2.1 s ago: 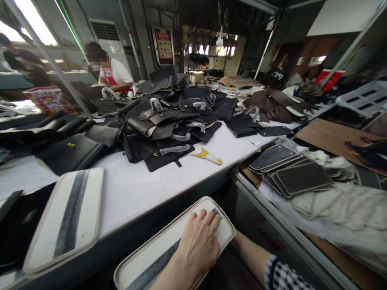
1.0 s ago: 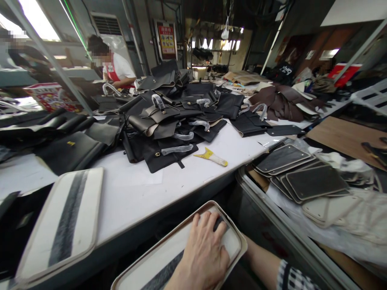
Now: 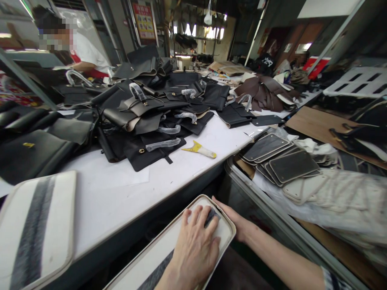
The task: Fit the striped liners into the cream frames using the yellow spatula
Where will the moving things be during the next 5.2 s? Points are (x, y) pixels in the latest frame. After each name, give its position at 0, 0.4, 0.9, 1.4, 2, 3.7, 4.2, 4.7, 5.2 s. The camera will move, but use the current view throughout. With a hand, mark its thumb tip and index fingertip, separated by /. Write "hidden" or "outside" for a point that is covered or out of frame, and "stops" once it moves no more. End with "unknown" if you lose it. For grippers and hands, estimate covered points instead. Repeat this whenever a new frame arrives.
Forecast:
cream panel with dark-striped liner: (171, 256) (169, 259) (168, 260) (164, 265) (165, 268) (169, 262) (171, 264) stops
left hand: (219, 238)/(221, 222) (220, 238)/(219, 221) (220, 240)/(218, 223) (216, 242)/(214, 223) (217, 242)/(219, 216) (173, 267)/(179, 243) (181, 234)/(186, 235) (180, 227)/(185, 210) (181, 230)/(187, 214)
right hand: (214, 197)/(205, 213) (214, 209)/(223, 220) (216, 205)/(221, 219) (218, 218)/(211, 219) (218, 218)/(219, 227) (209, 219)/(212, 215) (192, 204)/(185, 209) (193, 209)/(185, 209) (197, 216)/(187, 212)

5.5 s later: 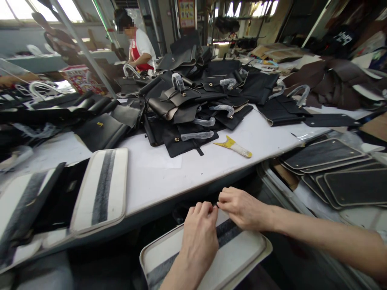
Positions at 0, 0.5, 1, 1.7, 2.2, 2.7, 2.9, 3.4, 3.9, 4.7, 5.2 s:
cream panel with dark-striped liner: (203, 250) (204, 254) (205, 252) (205, 258) (202, 258) (197, 260) (198, 258) (198, 260) (194, 261) (194, 262) (200, 256)
left hand: (210, 219)/(218, 215) (183, 227)/(185, 218) (182, 229)/(190, 229) (167, 243)/(170, 235) (164, 245)/(164, 237) (164, 243)/(157, 230) (165, 242)/(157, 230) (163, 243)/(150, 232) (153, 260)/(141, 229) (140, 257)/(148, 250) (153, 248)/(161, 242)
right hand: (227, 209)/(223, 214) (203, 215)/(205, 218) (188, 196)/(200, 207) (186, 218)/(187, 221) (180, 228)/(172, 228) (167, 237)/(164, 236) (165, 238)/(172, 240) (163, 237)/(171, 241) (150, 243)/(156, 246) (153, 235)/(162, 239) (172, 214)/(182, 222)

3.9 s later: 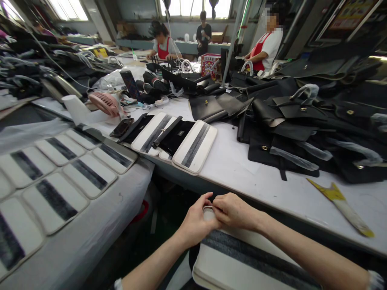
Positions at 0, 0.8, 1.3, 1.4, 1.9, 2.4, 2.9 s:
left hand: (216, 222)/(212, 194) (209, 211)/(216, 213) (220, 215)/(226, 217) (219, 215)/(225, 218) (222, 218)/(222, 226) (207, 214)/(219, 217) (208, 214)/(211, 220)
right hand: (217, 209)/(221, 216) (227, 207)/(229, 216) (242, 206)/(241, 218) (240, 206)/(239, 219) (236, 221)/(224, 211) (221, 215)/(211, 206) (213, 214)/(205, 203)

